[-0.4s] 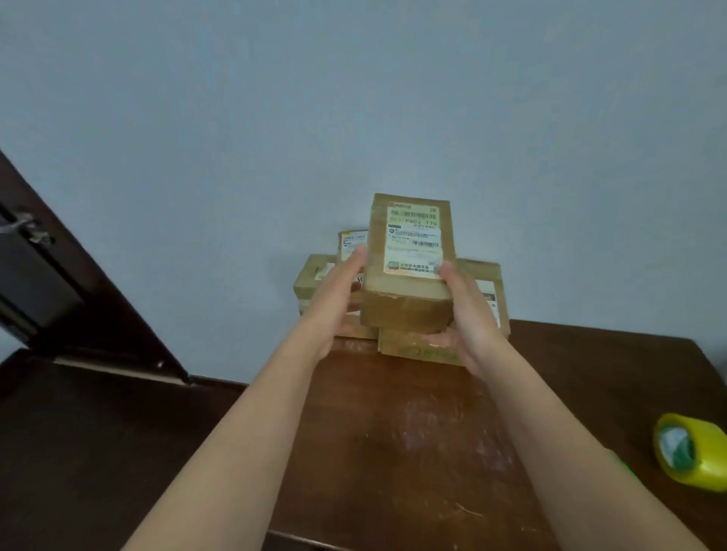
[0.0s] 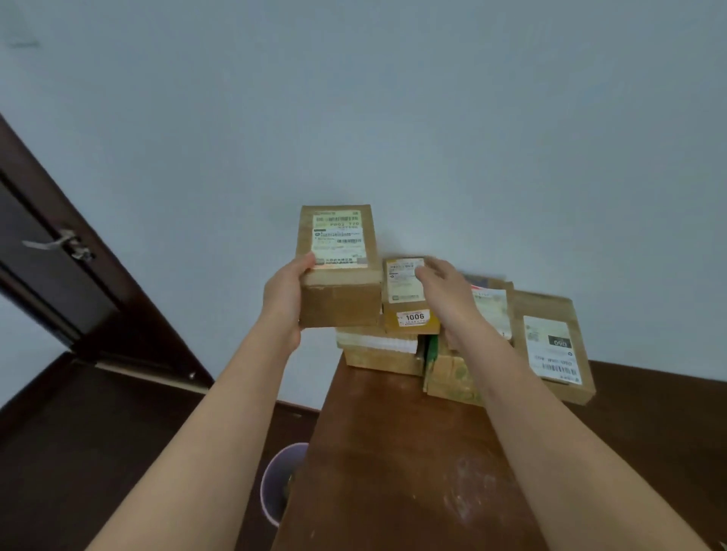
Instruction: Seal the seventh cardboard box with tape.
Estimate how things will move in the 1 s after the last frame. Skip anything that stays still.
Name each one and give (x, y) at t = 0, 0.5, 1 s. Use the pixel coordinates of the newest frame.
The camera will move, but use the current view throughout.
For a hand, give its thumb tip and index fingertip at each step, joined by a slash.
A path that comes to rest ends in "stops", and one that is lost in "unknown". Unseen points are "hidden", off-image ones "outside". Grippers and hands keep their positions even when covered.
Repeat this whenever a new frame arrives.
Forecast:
tall brown cardboard box with shipping label: (340, 264) (334, 269) (362, 277)
small cardboard box with white and yellow label: (409, 293) (392, 276) (403, 277)
left hand: (316, 258)/(323, 263) (311, 263)/(322, 265) (340, 276)/(346, 275)
right hand: (422, 264)/(425, 254) (378, 302)/(412, 279) (396, 303)/(427, 286)

